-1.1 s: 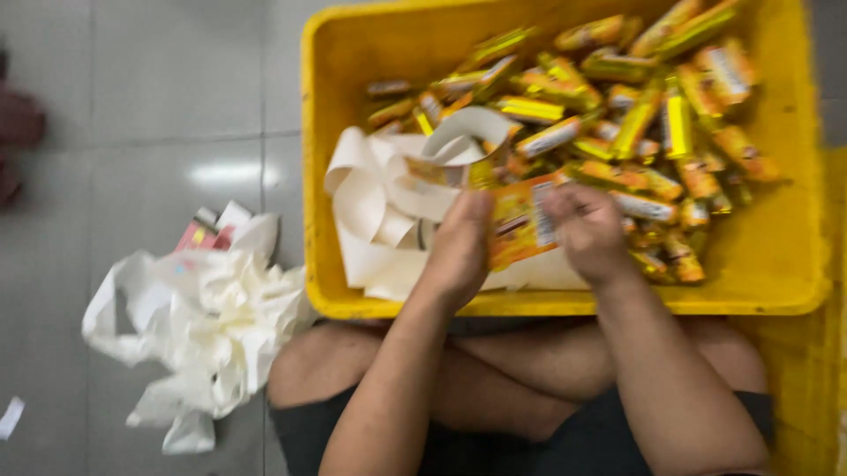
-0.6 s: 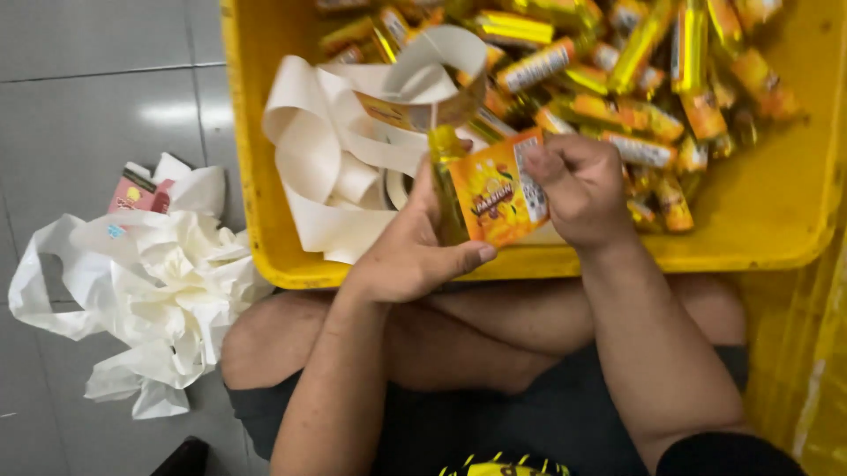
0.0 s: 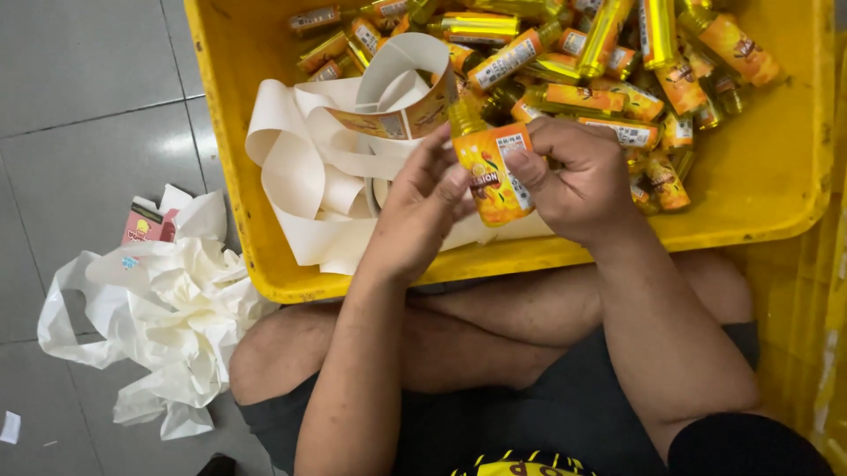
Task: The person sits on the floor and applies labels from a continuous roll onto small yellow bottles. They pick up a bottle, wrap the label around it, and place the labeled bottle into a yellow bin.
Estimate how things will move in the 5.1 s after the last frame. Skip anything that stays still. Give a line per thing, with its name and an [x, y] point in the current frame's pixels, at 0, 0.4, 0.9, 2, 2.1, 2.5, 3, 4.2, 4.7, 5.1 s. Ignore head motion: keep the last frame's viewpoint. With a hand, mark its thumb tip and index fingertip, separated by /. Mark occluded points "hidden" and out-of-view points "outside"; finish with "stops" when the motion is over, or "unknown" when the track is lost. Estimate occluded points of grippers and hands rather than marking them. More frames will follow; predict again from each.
small yellow bottle: [482, 161] [444, 181] [475, 185] [418, 179] [423, 179] [455, 181] [460, 189] [520, 183] [497, 198] [439, 193]
orange sticker label: [496, 173] [459, 187] [509, 175] [433, 177] [441, 176] [471, 183] [483, 191] [550, 184] [526, 201] [462, 196]
left hand: [463, 172]/[455, 127] [465, 207]/[470, 160] [444, 232]/[458, 191] [428, 191]/[437, 146] [432, 193]/[437, 145] [439, 209]/[449, 166] [446, 220]/[451, 166] [455, 218]/[456, 167] [472, 229]/[460, 177] [404, 189]/[384, 191]
right hand: [503, 146]/[528, 179] [500, 168]/[521, 202] [485, 184]/[525, 211] [488, 145]/[491, 188] [488, 143]/[484, 180] [492, 139]/[488, 168] [491, 150]/[501, 163] [469, 178]/[479, 183] [451, 219]/[455, 173] [437, 221]/[441, 176]

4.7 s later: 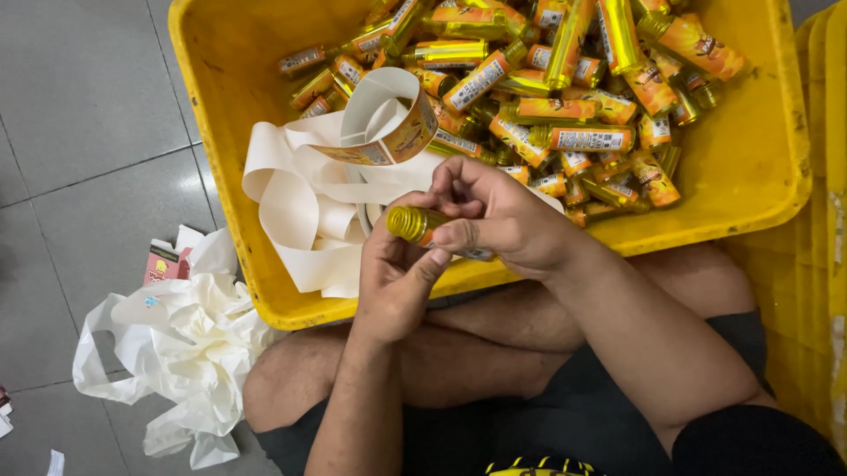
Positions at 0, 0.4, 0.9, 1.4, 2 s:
small yellow bottle: [434, 230] [385, 228] [482, 115] [436, 98] [436, 98]
orange sticker label: [450, 235] [398, 232] [470, 126] [424, 107] [424, 107]
curled strip of labels on white backing: [383, 122] [383, 122] [383, 122] [396, 149] [392, 132]
left hand: [453, 247]/[438, 198] [385, 214]/[367, 217] [399, 195]/[329, 138] [415, 188]/[388, 157] [404, 213]/[413, 194]
right hand: [432, 239]/[435, 194] [422, 241]/[422, 198] [509, 139]/[540, 89] [410, 228]/[447, 100] [409, 210]/[419, 166]

